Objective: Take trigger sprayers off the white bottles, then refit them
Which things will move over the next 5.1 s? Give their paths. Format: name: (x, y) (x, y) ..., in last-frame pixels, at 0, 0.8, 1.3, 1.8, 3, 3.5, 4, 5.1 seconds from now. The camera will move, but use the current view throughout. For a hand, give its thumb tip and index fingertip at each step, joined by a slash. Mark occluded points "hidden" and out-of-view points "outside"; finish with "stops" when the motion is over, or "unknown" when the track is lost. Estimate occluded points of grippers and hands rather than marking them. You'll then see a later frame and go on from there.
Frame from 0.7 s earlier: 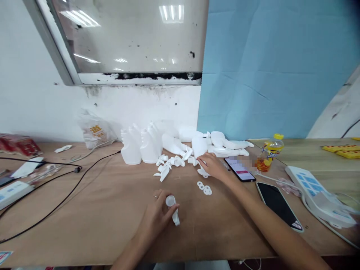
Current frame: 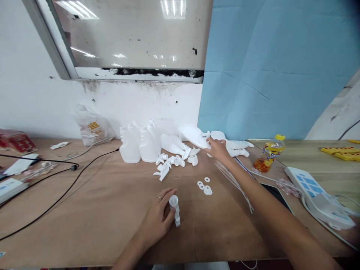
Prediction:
white trigger sprayer: (175, 208) (177, 204) (182, 201) stops
white ring gasket: (207, 179) (205, 180) (190, 179) hidden hidden hidden hidden hidden
thin translucent dip tube: hidden hidden hidden hidden hidden (224, 165) (192, 160) (180, 166)
left hand: (164, 208)/(167, 193) (171, 210)/(165, 202) (170, 207)/(169, 201) (169, 208)/(171, 203) (166, 212)/(173, 200) (167, 212)/(171, 198) (172, 211)/(175, 199) (173, 213)/(177, 198)
right hand: (199, 148)/(198, 142) (199, 179)/(197, 180) (182, 179)/(183, 180) (176, 207)/(171, 205) (216, 170)/(215, 173) (210, 155)/(208, 149) (179, 187)/(178, 194) (173, 195)/(174, 200)

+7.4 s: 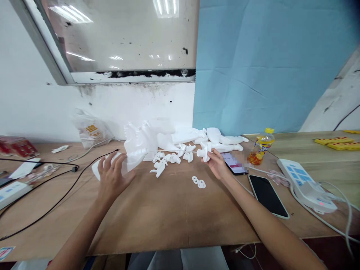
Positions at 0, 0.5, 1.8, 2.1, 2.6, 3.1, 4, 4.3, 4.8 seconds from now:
white trigger sprayer: (204, 152) (187, 167) (187, 174) (188, 175) (184, 180) (204, 155) hidden hidden (203, 143)
white plastic bottle: (117, 164) (149, 187) (148, 189) (150, 189) (145, 193) (167, 155) (186, 161) stops
white trigger sprayer: (159, 169) (159, 169) (159, 169) (159, 169) (159, 169) (159, 168) (158, 166) (163, 186) (171, 195)
white ring gasket: hidden hidden hidden hidden hidden hidden hidden (194, 178) (186, 170)
left hand: (123, 168)/(118, 154) (151, 192)/(155, 178) (151, 198)/(158, 181) (152, 198)/(158, 182) (162, 194)/(165, 175) (157, 183)/(160, 166) (149, 172)/(145, 166) (150, 193)/(153, 185) (160, 200)/(160, 189)
right hand: (200, 152)/(200, 153) (178, 174)/(176, 168) (171, 183)/(174, 171) (171, 181)/(173, 177) (167, 190)/(171, 185) (190, 155)/(191, 157) (199, 159)/(199, 160) (188, 183)/(188, 178) (180, 173)/(174, 171)

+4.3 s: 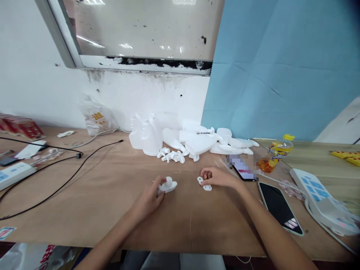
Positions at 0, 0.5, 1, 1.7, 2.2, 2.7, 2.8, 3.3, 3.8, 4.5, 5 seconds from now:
white trigger sprayer: (168, 184) (175, 196) (174, 196) (173, 195) (177, 196) stops
white ring gasket: (200, 180) (194, 171) (181, 190) (177, 190) hidden hidden hidden hidden hidden hidden hidden
thin translucent dip tube: hidden hidden hidden hidden hidden hidden hidden hidden (232, 170) (186, 154) (179, 169)
left hand: (154, 191)/(157, 182) (164, 200)/(165, 189) (166, 202)/(163, 184) (165, 202)/(164, 187) (165, 203)/(170, 195) (165, 204)/(170, 197) (165, 204)/(170, 197) (166, 204)/(168, 197) (166, 205)/(173, 197) (166, 207)/(168, 192) (166, 207)/(168, 195)
right hand: (194, 184)/(193, 179) (187, 174)/(181, 170) (176, 192)/(162, 179) (173, 190)/(167, 189) (179, 197)/(169, 198) (177, 194)/(170, 199) (178, 193)/(169, 199) (216, 168)/(215, 169) (217, 157)/(212, 154) (174, 178)/(173, 186) (168, 189)/(169, 193)

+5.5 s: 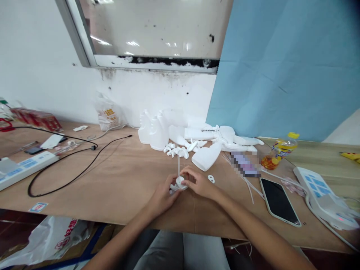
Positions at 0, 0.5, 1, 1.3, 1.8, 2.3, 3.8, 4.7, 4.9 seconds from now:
white trigger sprayer: (179, 184) (217, 151) (223, 150) (225, 150) (214, 158) (202, 163) (201, 163) (199, 166) (200, 167)
white plastic bottle: (158, 135) (160, 135) (159, 140) (153, 135) (155, 148) (166, 158) (165, 168) (161, 166) (161, 167)
left hand: (172, 188)/(171, 179) (155, 130)/(142, 125) (151, 138)/(148, 129) (147, 140)/(147, 129) (156, 150)/(162, 141) (166, 161)/(174, 152) (165, 170)/(172, 161) (177, 176)/(183, 153) (176, 174)/(182, 156)
right hand: (172, 182)/(172, 178) (209, 151)/(213, 153) (217, 147)/(220, 151) (219, 147)/(221, 150) (207, 153)/(207, 147) (193, 165)/(190, 155) (183, 170)/(189, 159) (182, 168)/(185, 164) (180, 174)/(184, 163)

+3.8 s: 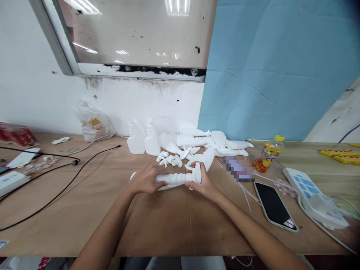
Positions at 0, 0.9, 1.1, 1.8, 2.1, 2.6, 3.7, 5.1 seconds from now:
white trigger sprayer: (196, 173) (194, 176) (195, 177) (211, 145) hidden hidden hidden hidden
white plastic bottle: (157, 181) (154, 180) (153, 180) (186, 135) (192, 135) stops
white trigger sprayer: hidden hidden hidden hidden (190, 152) (190, 147) (179, 203) (182, 204)
left hand: (158, 183)/(165, 173) (171, 189)/(176, 163) (170, 187)/(175, 166) (164, 172)/(168, 158) (176, 161)/(180, 153) (179, 150)/(180, 145) (171, 209)/(172, 199) (171, 210)/(174, 203)
right hand: (177, 182)/(183, 169) (176, 180)/(179, 175) (174, 186)/(178, 174) (199, 142)/(202, 145) (204, 134)/(204, 137) (208, 167)/(207, 170) (189, 183)/(186, 185) (218, 171)/(217, 172)

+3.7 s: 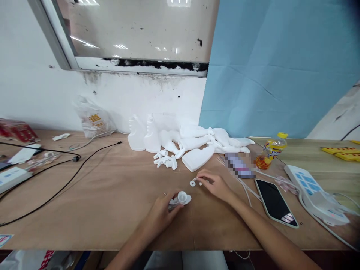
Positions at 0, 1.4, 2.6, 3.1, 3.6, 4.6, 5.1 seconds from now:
white trigger sprayer: (181, 200) (183, 200) (182, 200) (180, 201) (197, 184) (233, 153) (203, 170)
thin translucent dip tube: hidden (220, 162) (189, 164) (178, 177) (189, 169) (208, 154) hidden
white plastic bottle: (152, 138) (152, 138) (152, 138) (152, 138) (152, 138) (144, 155) (159, 175)
left hand: (172, 205)/(174, 195) (172, 206)/(176, 199) (172, 208)/(172, 195) (171, 207)/(171, 192) (165, 162)/(160, 159) (146, 161)/(146, 146) (161, 181)/(169, 167)
right hand: (190, 179)/(188, 181) (219, 168)/(218, 169) (174, 192)/(174, 196) (172, 196)/(176, 202) (189, 183)/(185, 172) (223, 151)/(219, 155) (188, 174)/(189, 166)

